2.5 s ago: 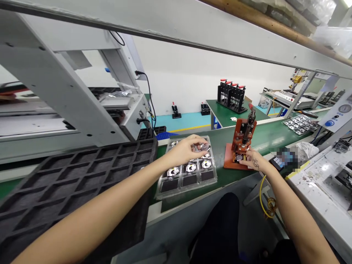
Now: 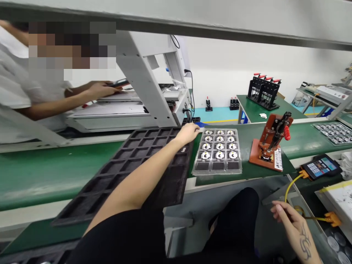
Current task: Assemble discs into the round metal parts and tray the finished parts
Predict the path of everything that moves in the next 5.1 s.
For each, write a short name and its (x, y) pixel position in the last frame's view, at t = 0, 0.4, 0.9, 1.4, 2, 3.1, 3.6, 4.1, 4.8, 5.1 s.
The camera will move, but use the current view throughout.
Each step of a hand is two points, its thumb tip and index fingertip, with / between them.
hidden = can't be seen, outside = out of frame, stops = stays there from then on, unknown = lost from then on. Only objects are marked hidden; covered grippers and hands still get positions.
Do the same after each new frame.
round silver watch case: (204, 139) (190, 130) stops
round silver watch case: (233, 155) (239, 153) outside outside outside outside outside stops
round silver watch case: hidden hidden outside outside outside outside (342, 212) outside outside outside
left hand: (205, 131)/(204, 131) (234, 158)/(236, 154) (319, 197)/(319, 202) outside outside outside (342, 221)/(347, 205) outside outside outside
right hand: (277, 206)/(273, 203) (285, 212)/(279, 208) (325, 217)/(325, 192) outside outside outside unknown

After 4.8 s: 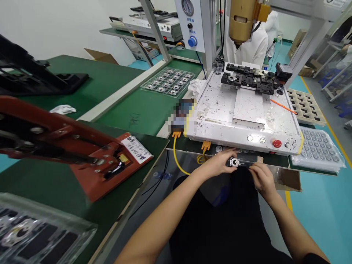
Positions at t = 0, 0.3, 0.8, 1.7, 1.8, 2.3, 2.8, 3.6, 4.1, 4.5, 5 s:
round silver watch case: (234, 162) (236, 162) (218, 172) (213, 182) (215, 182) (215, 183) (215, 181) (204, 174) (188, 182) (175, 160) (140, 154)
small silver disc: hidden (256, 166) (234, 170) (223, 180) (217, 183) (213, 186) (214, 183) (201, 175) (184, 185) (168, 165) (133, 158)
left hand: (235, 170)/(237, 160) (238, 169)/(238, 158) (222, 183)/(220, 163) (206, 182)/(216, 168) (207, 184)/(217, 168) (209, 185)/(218, 168) (215, 188)/(219, 172) (205, 181)/(204, 178) (190, 184)/(191, 183) (5, 152)/outside outside
right hand: (251, 170)/(247, 170) (257, 164)/(254, 161) (235, 168)/(238, 168) (226, 176)/(231, 181) (222, 179)/(227, 183) (218, 181)/(223, 185) (218, 180)/(223, 184) (203, 177)/(210, 175) (195, 188)/(178, 180) (178, 169)/(171, 154) (139, 161)/(138, 151)

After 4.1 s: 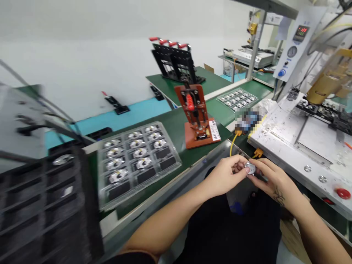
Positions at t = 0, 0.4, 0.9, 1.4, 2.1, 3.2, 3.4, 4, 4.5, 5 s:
round silver watch case: (201, 136) (201, 136) (201, 136) (200, 133) (147, 137) (175, 152) (180, 151) (31, 153) (3, 181) hidden
round silver watch case: (250, 169) (250, 149) (226, 135) (213, 130) (201, 137) stops
small silver disc: (250, 169) (250, 149) (225, 135) (212, 130) (197, 134) hidden hidden hidden hidden hidden
left hand: (254, 171)/(251, 171) (218, 110)/(196, 121) (169, 77)/(173, 81) (204, 137)/(204, 133) (152, 142)/(155, 136) (182, 158)/(187, 144) (185, 159)/(191, 145) (57, 151)/(55, 154) (35, 169)/(24, 166) (90, 153)/(83, 160)
right hand: (252, 177)/(246, 163) (249, 156)/(250, 143) (224, 138)/(225, 132) (211, 134)/(213, 131) (201, 118)/(209, 123) (202, 130)/(194, 128) (193, 143)/(190, 148) (209, 173)/(210, 168) (221, 175)/(220, 173) (223, 182)/(222, 183)

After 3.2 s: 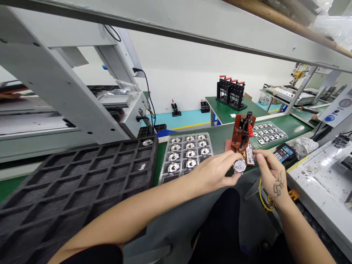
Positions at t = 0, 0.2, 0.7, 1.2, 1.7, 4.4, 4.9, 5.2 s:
round silver watch case: (239, 166) (244, 168) (151, 137) (125, 148) hidden (132, 147) stops
clear plastic parts tray: (188, 157) (188, 157) (188, 157) (188, 157) (188, 157) (188, 157) (191, 157) (202, 131)
clear plastic parts tray: (268, 133) (268, 133) (268, 133) (268, 133) (268, 133) hidden (282, 220) (213, 191)
left hand: (237, 173)/(243, 162) (239, 174)/(247, 164) (160, 140)/(157, 141) (139, 145)/(135, 142) (169, 145)/(163, 149) (248, 221)/(242, 221) (189, 180)/(190, 180) (191, 139)/(192, 136)
right hand: (259, 155)/(252, 150) (250, 164)/(243, 166) (248, 195)/(246, 190) (254, 202)/(250, 199) (254, 210)/(249, 211) unknown

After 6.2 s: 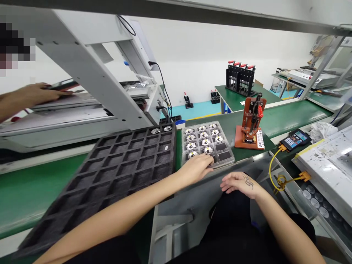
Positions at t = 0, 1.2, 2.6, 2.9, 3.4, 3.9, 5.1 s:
round silver watch case: hidden hidden outside outside (334, 148) (300, 175) (311, 209)
round silver watch case: hidden (287, 166) outside outside outside outside outside
clear plastic parts tray: (206, 145) (234, 143) stops
left hand: (212, 169)/(210, 168) (281, 166)/(285, 169) outside outside (337, 159)/(340, 146) (302, 182)/(302, 170) (307, 216)/(315, 211)
right hand: (224, 182)/(223, 182) (287, 180)/(289, 160) outside outside outside outside (325, 233)/(318, 227)

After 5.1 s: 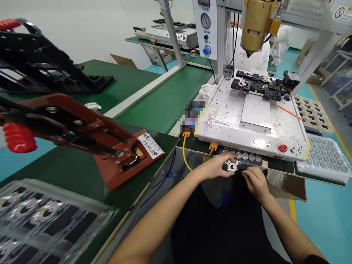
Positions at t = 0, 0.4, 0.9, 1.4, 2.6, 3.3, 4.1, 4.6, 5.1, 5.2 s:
round silver watch case: (232, 166) (235, 166) (223, 176) (221, 180) (223, 185) (224, 188) stops
small silver disc: hidden (254, 170) (238, 172) (234, 178) (242, 188) (246, 190) stops
left hand: (232, 174)/(234, 165) (237, 174)/(236, 161) (225, 184)/(224, 168) (218, 180)/(224, 170) (226, 201)/(224, 174) (227, 206)/(224, 179) (228, 211)/(224, 182) (228, 210)/(224, 182) stops
right hand: (245, 173)/(241, 173) (254, 167)/(252, 165) (240, 169)/(241, 171) (236, 175)/(241, 181) (246, 187)/(248, 192) (252, 186)/(251, 191) stops

